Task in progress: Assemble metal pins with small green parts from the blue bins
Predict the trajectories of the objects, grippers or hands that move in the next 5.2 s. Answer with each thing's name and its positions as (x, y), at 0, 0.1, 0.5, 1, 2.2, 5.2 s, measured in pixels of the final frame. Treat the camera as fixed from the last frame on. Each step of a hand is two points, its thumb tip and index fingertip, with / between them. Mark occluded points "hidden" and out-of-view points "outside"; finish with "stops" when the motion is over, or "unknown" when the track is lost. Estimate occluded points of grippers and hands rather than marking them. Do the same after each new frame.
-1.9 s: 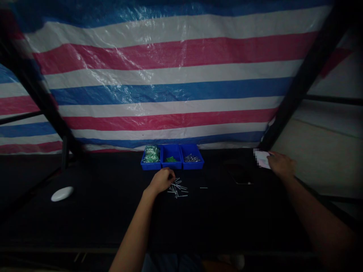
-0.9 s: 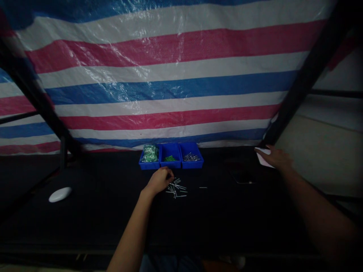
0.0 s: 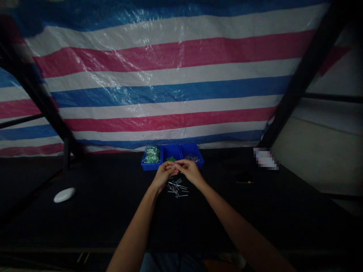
left hand: (176, 167)/(175, 165) (177, 167)/(175, 166) (178, 170)/(178, 169) (178, 171)/(177, 167) (177, 169)/(176, 163) (188, 189)/(187, 187)

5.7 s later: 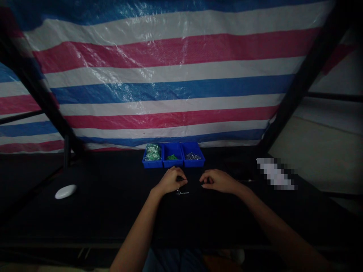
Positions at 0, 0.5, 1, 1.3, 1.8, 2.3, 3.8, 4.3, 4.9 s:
thin metal pin: (203, 184) (190, 173) (181, 164) (181, 164) (180, 166) (179, 167) (181, 166) (181, 167) hidden
left hand: (188, 182)/(188, 182) (184, 170)/(185, 173) (183, 169)/(184, 168) (183, 169)/(183, 168) (180, 166)/(180, 162) (180, 166)/(180, 162) (178, 162)/(180, 162) (179, 163)/(180, 163) (192, 157)/(192, 157)
right hand: (206, 186)/(201, 183) (194, 175)/(192, 175) (182, 166)/(182, 158) (183, 166)/(181, 162) (181, 169)/(181, 168) (180, 171)/(181, 169) (298, 182)/(294, 181) (297, 182)/(293, 180) (273, 165)/(269, 161)

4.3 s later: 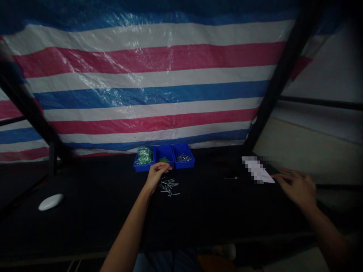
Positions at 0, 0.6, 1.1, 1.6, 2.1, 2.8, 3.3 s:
thin metal pin: hidden hidden hidden hidden (176, 179) (174, 170) (171, 168)
left hand: (169, 166)/(171, 165) (182, 160)/(182, 159) (182, 160)/(182, 157) (173, 180)/(173, 177) (165, 169)/(166, 169) (171, 173)/(172, 175) (172, 174)/(171, 172)
right hand: (276, 178)/(273, 176) (256, 164)/(253, 160) (257, 162)/(253, 159) (212, 161)/(207, 160) (179, 179)/(177, 180) (178, 171)/(175, 171) (172, 168)/(171, 167)

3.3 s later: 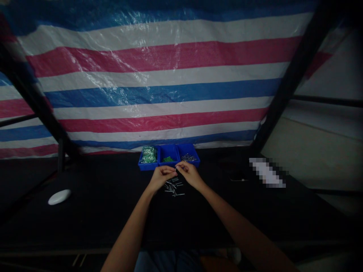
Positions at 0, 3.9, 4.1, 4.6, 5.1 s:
smartphone with lit white screen: (267, 173) (246, 156) stops
left hand: (177, 174)/(176, 171) (179, 168)/(181, 167) (177, 170)/(179, 169) (168, 164)/(169, 164) (175, 170)/(175, 171)
right hand: (177, 167)/(175, 167) (241, 163)/(255, 151) (241, 159)/(252, 151) (179, 179)/(176, 178) (178, 172)/(176, 172)

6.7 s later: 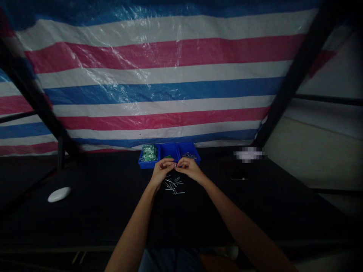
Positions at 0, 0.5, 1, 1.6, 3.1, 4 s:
thin metal pin: (175, 165) (176, 164) (177, 165) (189, 156) hidden hidden
left hand: (175, 165)/(174, 160) (175, 165)/(174, 161) (177, 167)/(176, 163) (178, 172)/(177, 169) (180, 186)/(179, 179) (180, 186)/(179, 179)
right hand: (176, 169)/(178, 167) (179, 164)/(180, 162) (179, 164)/(179, 162) (191, 156)/(191, 156) unknown

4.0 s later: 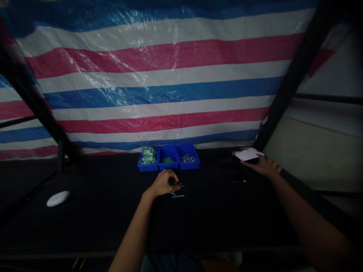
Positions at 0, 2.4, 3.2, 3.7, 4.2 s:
left hand: (179, 189)/(178, 182) (181, 188)/(181, 186) (177, 170)/(178, 169) (177, 171)/(177, 168) (176, 169)/(175, 164)

